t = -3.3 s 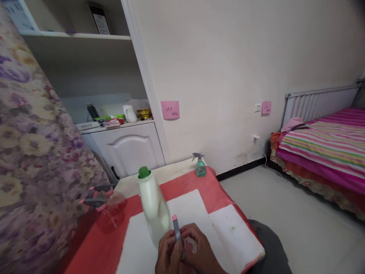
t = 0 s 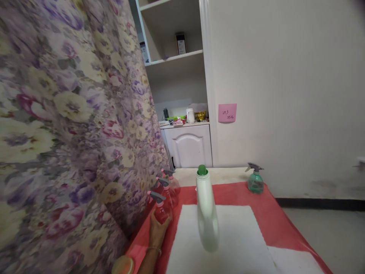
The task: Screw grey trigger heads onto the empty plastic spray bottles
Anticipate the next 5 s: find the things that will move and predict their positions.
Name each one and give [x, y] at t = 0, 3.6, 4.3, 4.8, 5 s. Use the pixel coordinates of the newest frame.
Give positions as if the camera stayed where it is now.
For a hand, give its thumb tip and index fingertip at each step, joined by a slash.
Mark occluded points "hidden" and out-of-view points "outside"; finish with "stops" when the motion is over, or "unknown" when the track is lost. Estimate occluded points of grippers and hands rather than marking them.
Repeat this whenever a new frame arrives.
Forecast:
green plastic spray bottle: [255, 183] [276, 180] [242, 269] outside outside
grey trigger head with green collar: [255, 167] [280, 158] [241, 234] [229, 243] [230, 243]

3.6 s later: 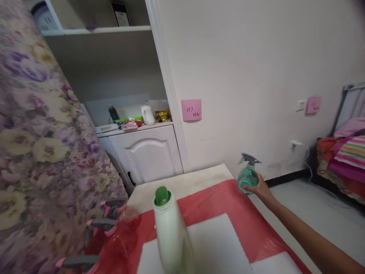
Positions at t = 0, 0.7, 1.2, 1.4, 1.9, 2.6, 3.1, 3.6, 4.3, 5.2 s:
green plastic spray bottle: [248, 180] outside outside outside outside outside outside outside outside outside
grey trigger head with green collar: [250, 159] outside outside outside outside outside outside outside outside outside
right hand: [244, 186]/[250, 172] outside outside outside outside outside outside outside outside outside

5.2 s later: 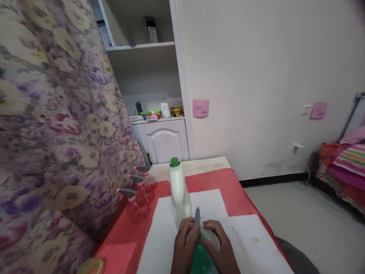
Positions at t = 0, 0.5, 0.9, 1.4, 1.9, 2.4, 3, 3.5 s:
grey trigger head with green collar: [197, 220] [196, 220] [197, 219] [196, 218] [194, 227] [196, 224] [184, 220] [177, 219]
left hand: [198, 225]/[198, 231] [198, 226]/[198, 233] [198, 225]/[198, 232] [197, 223]/[199, 229] [194, 238]/[196, 228] [199, 237]/[196, 227] [191, 233]/[185, 220] [185, 229]/[181, 219]
right hand: [205, 241]/[204, 229] [200, 246]/[199, 231] [199, 243]/[195, 233] [196, 245]/[195, 229] [201, 251]/[203, 233] [199, 267]/[202, 233] outside/[203, 233] unknown

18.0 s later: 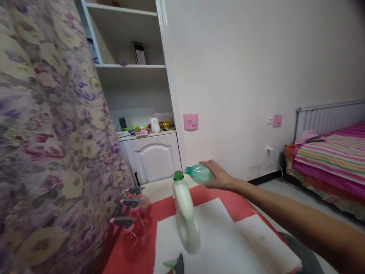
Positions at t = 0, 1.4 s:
green plastic spray bottle: [200, 174] [224, 257]
right hand: [209, 185]/[201, 165] outside/[222, 237]

